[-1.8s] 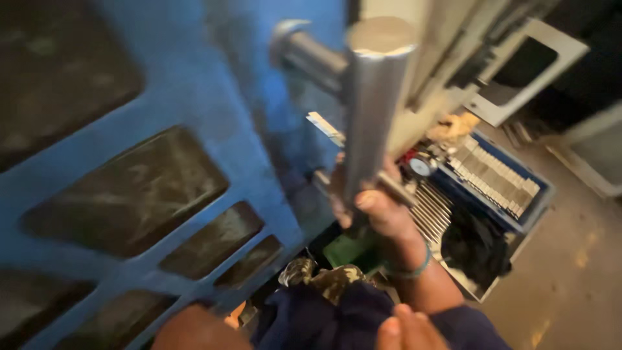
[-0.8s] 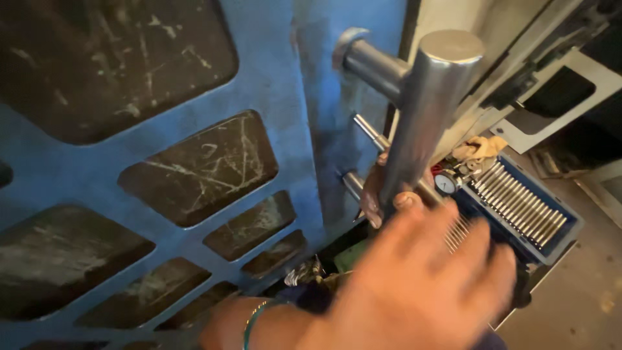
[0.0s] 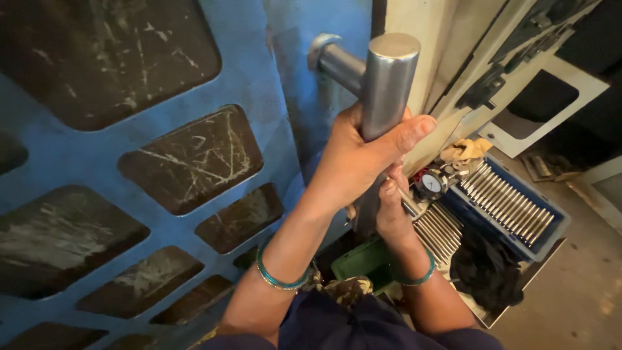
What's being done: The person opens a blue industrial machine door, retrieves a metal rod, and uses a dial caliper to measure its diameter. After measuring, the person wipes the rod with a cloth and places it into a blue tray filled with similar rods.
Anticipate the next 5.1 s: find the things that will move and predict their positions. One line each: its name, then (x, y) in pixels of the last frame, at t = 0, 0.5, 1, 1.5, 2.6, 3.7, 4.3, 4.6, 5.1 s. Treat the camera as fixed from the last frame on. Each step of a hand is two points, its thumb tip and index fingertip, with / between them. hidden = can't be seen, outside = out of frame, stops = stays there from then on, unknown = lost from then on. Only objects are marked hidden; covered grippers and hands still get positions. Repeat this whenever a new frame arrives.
steel rod blank: (400, 196) (396, 195) (395, 198) (383, 195) stops
left hand: (425, 126)/(407, 136) (418, 128)/(397, 134) (413, 134)/(394, 137) (402, 139)/(383, 150) (399, 141)/(380, 149) (397, 140)/(380, 144) stops
right hand: (391, 189)/(375, 150) (385, 185)/(372, 154) (380, 188)/(368, 171) (367, 191)/(361, 183) stops

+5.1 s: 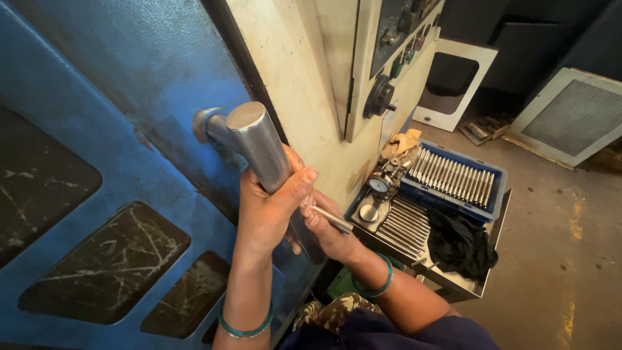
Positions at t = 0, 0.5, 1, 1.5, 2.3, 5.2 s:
left hand: (312, 171)/(298, 180) (312, 171)/(298, 178) (312, 170)/(299, 178) (312, 169)/(298, 177) (315, 170)/(303, 178) (279, 135)/(274, 142)
right hand: (310, 217)/(303, 211) (310, 217)/(300, 210) (311, 217)/(301, 210) (310, 217)/(300, 209) (312, 217)/(309, 213) (264, 145)/(247, 158)

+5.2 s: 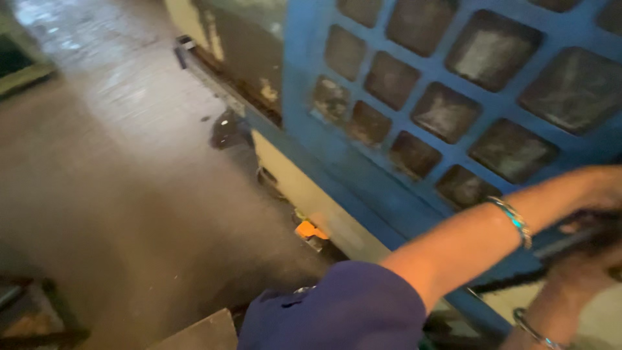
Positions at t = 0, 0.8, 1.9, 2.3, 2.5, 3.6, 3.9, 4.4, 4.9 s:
right hand: outside/(597, 218) (598, 228)/(595, 218) (595, 230)/(597, 221) (596, 231)/(593, 224) (596, 231)/(595, 223) (592, 233)/(591, 225) (595, 235)/(599, 222) (595, 236)/(592, 230) (595, 235)/(595, 228)

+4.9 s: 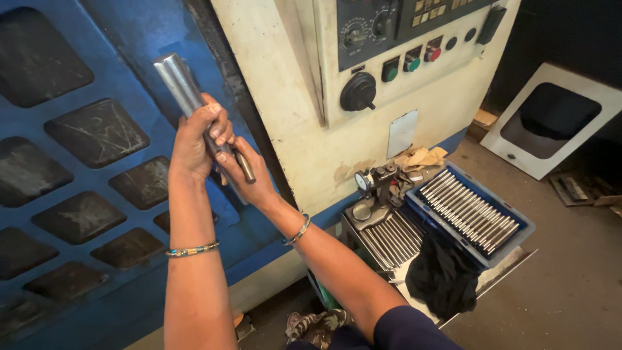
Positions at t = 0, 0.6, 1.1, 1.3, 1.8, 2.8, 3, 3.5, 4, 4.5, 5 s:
blue sliding machine door: (105, 170) (105, 170) (105, 170) (105, 170) (105, 170) (105, 170) (105, 170) (105, 170) (100, 169) (58, 198) outside
steel rod blank: (241, 161) (241, 161) (243, 161) (244, 162) (245, 161) (249, 162) (250, 164) (253, 168) (255, 172) (206, 201) (89, 259)
left hand: (214, 106)/(212, 110) (217, 107)/(214, 111) (218, 106)/(215, 110) (218, 105)/(214, 111) (220, 105)/(218, 111) (227, 106)/(224, 112) (227, 106)/(222, 115) (231, 110)/(227, 116) (230, 113)/(227, 121) (177, 146)/(173, 159) (30, 213)/(29, 222)
right hand: (219, 155)/(220, 150) (222, 156)/(222, 147) (223, 156)/(222, 146) (222, 156)/(222, 145) (223, 154)/(225, 148) (228, 153)/(228, 145) (229, 154)/(230, 147) (233, 154)/(237, 154) (238, 159)/(243, 153) (186, 186)/(193, 179) (59, 254)/(75, 238)

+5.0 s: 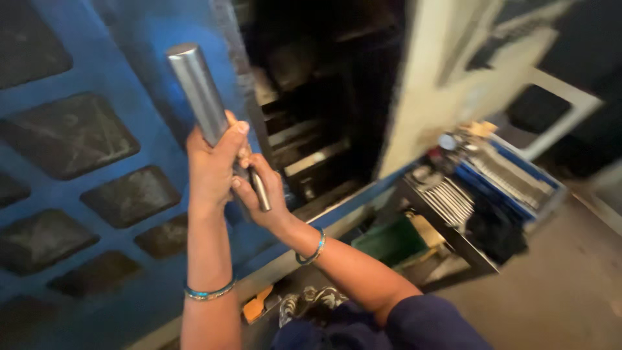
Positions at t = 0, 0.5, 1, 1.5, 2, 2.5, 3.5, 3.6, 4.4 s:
blue sliding machine door: (107, 170) outside outside (13, 220) (37, 221) stops
steel rod blank: (258, 186) (139, 216) (233, 198) (223, 142) hidden hidden (197, 128) (196, 126) (197, 111)
machined steel rod: hidden (193, 121) (193, 121) (193, 121) (194, 125) (216, 123) (214, 127) (211, 125) (220, 118)
left hand: (244, 123)/(237, 133) (93, 181)/(82, 175) (71, 227)/(1, 254) (87, 253)/(27, 285) (185, 183)/(177, 165) (175, 180)/(168, 170) (173, 169)/(168, 165) (172, 163)/(167, 161) (173, 163)/(155, 160)
right hand: (233, 178)/(241, 164) (113, 250)/(117, 218) (229, 190)/(219, 194) (221, 142)/(218, 136) (196, 126)/(194, 128) (230, 120)/(222, 124) (211, 112)/(203, 125) (202, 111)/(199, 126) (211, 100)/(194, 101)

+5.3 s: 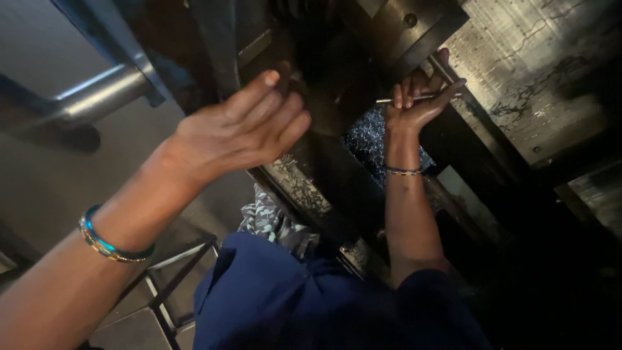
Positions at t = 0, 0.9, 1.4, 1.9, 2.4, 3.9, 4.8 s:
blue sliding machine door: (97, 53) (97, 53) (97, 53) (97, 53) (97, 53) outside (358, 333)
machined steel rod: (419, 98) (420, 96) (420, 95) (465, 81) (469, 85) (91, 136) outside
left hand: (292, 109)/(289, 105) (290, 101)/(274, 104) (289, 96)/(278, 98) (300, 95)/(278, 103) (311, 115)/(317, 110) (139, 152)/(91, 81) outside
right hand: (465, 84)/(441, 47) (470, 82)/(443, 46) (468, 81)/(447, 43) (461, 61)/(453, 64) (467, 64)/(502, 52) (21, 109)/(49, 75) outside

